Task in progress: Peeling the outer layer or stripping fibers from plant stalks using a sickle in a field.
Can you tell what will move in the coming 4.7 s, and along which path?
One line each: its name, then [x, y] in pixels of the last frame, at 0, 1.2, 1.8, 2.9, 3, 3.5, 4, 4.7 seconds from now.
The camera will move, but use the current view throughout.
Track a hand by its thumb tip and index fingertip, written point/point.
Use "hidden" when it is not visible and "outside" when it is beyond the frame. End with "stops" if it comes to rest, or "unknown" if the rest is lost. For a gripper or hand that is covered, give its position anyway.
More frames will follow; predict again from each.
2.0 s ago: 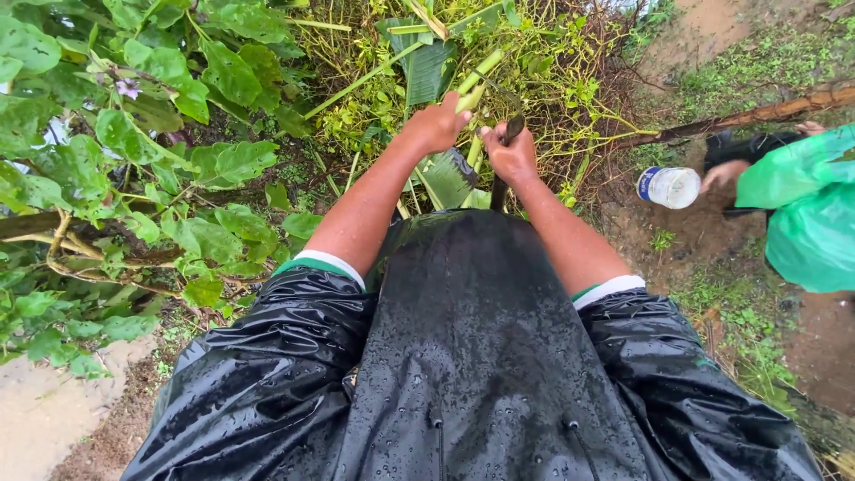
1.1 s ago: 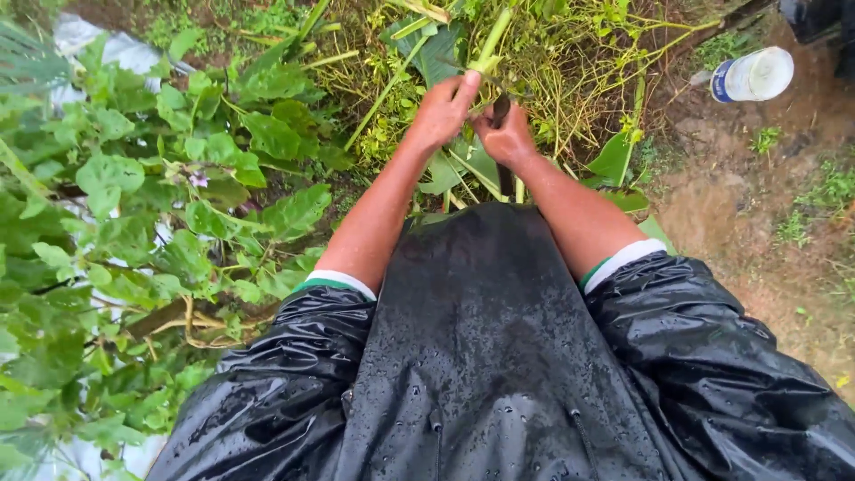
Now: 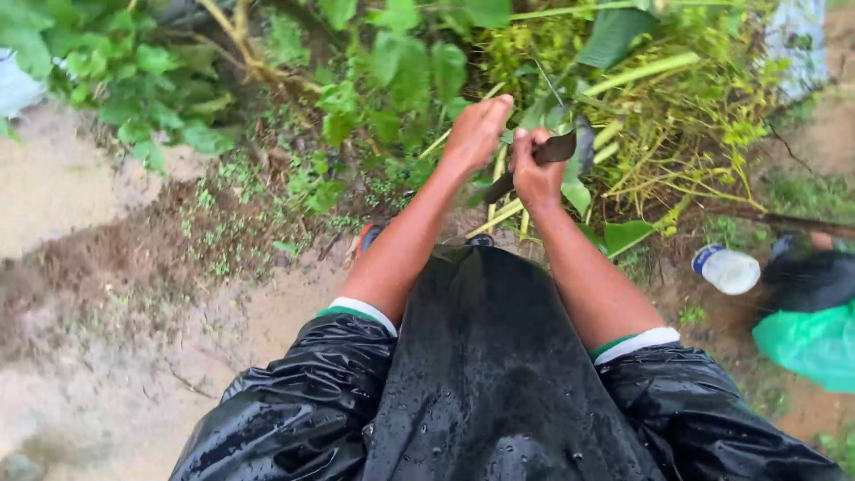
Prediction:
dark curved sickle: [554, 148] [237, 119] [272, 123] [454, 193] [468, 195] [491, 200] [466, 197] [446, 200]
short pale green plant stalk: hidden [211, 185] [230, 169] [383, 184] [398, 184] [427, 187] [400, 184] [378, 183]
left hand: [506, 98]/[508, 111] [176, 123]/[214, 144] [205, 116]/[238, 136] [410, 149]/[418, 159] [427, 147]/[432, 158] [461, 156]/[464, 166] [432, 150]/[438, 156] [404, 148]/[411, 159]
right hand: [523, 132]/[515, 148] [208, 128]/[214, 143] [242, 123]/[248, 141] [433, 171]/[420, 184] [449, 173]/[435, 185] [476, 173]/[459, 185] [450, 169]/[433, 183] [428, 172]/[412, 186]

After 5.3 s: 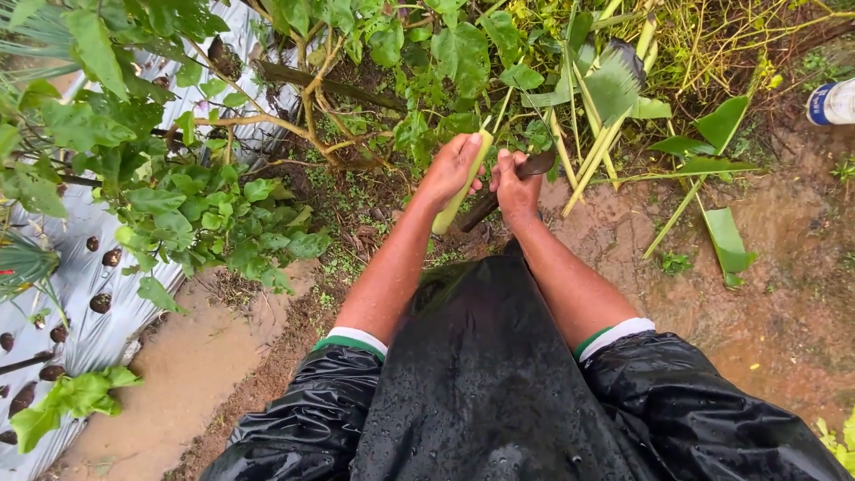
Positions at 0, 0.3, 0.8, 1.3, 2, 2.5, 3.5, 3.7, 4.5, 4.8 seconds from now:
dark curved sickle: [536, 164] [532, 166] [530, 176] [531, 201] [639, 156] [833, 100] outside outside outside outside
short pale green plant stalk: [462, 183] [466, 182] [462, 192] [478, 192] [577, 152] [744, 78] [733, 8] outside outside outside
left hand: [477, 138]/[484, 145] [476, 135]/[486, 139] [472, 144]/[484, 151] [484, 143]/[488, 148] [595, 114]/[584, 111] [771, 72]/[757, 56] outside outside outside outside
right hand: [504, 149]/[495, 172] [501, 151]/[495, 177] [500, 162]/[493, 186] [502, 186]/[497, 206] [609, 144]/[606, 168] [801, 81]/[784, 107] outside outside outside outside

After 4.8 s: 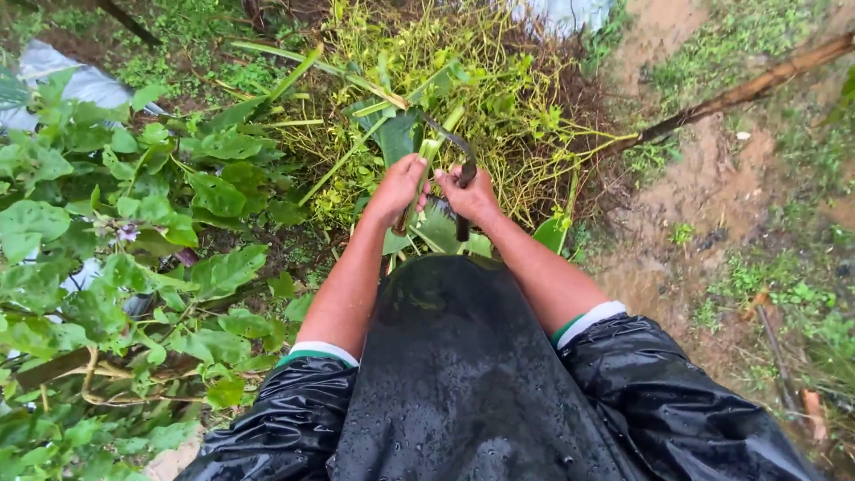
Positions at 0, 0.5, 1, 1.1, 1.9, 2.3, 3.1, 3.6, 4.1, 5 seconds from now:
dark curved sickle: [468, 172] [486, 167] [500, 174] [497, 175] [479, 163] [437, 174] [379, 209] [366, 215] [364, 209] [353, 213]
short pale green plant stalk: [415, 186] [429, 178] [442, 172] [444, 174] [425, 178] [394, 183] [353, 241] [342, 243] [335, 251] [318, 250]
left hand: [422, 162]/[428, 161] [444, 165]/[443, 167] [458, 162]/[452, 171] [458, 160]/[454, 169] [432, 153]/[435, 157] [397, 169]/[403, 168] [338, 214]/[353, 209] [327, 223]/[330, 218] [308, 228]/[335, 223] [291, 228]/[326, 225]
right hand: [439, 175]/[448, 192] [459, 176]/[466, 189] [465, 173]/[476, 193] [464, 175]/[476, 195] [448, 169]/[463, 187] [407, 184]/[428, 201] [362, 227]/[369, 237] [353, 231]/[358, 245] [350, 227]/[355, 239] [339, 233]/[349, 243]

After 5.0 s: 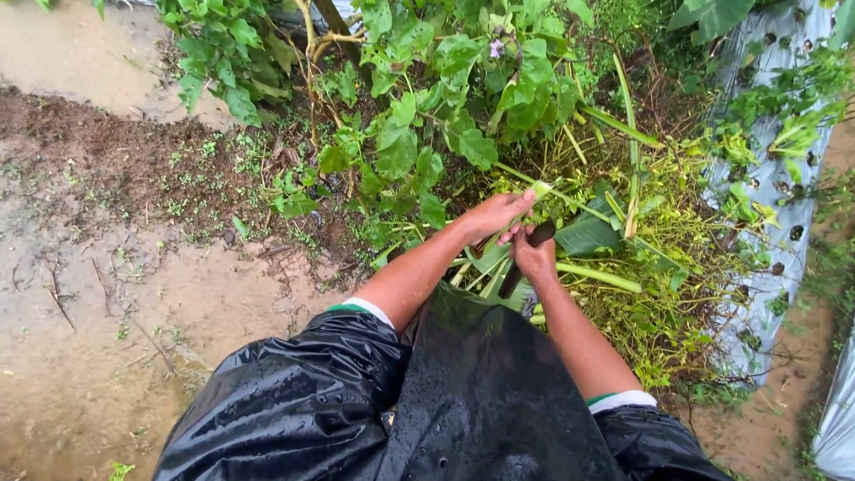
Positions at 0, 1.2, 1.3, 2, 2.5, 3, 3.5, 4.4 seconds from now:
dark curved sickle: [541, 234] [535, 228] [536, 228] [527, 224] [528, 226] [528, 224] [536, 223] [529, 233]
left hand: [532, 191]/[529, 216] [526, 189]/[519, 216] [525, 188]/[518, 217] [516, 183]/[510, 213] [514, 186]/[507, 216] [515, 185]/[509, 217] [523, 185]/[516, 216] [518, 191]/[516, 219]

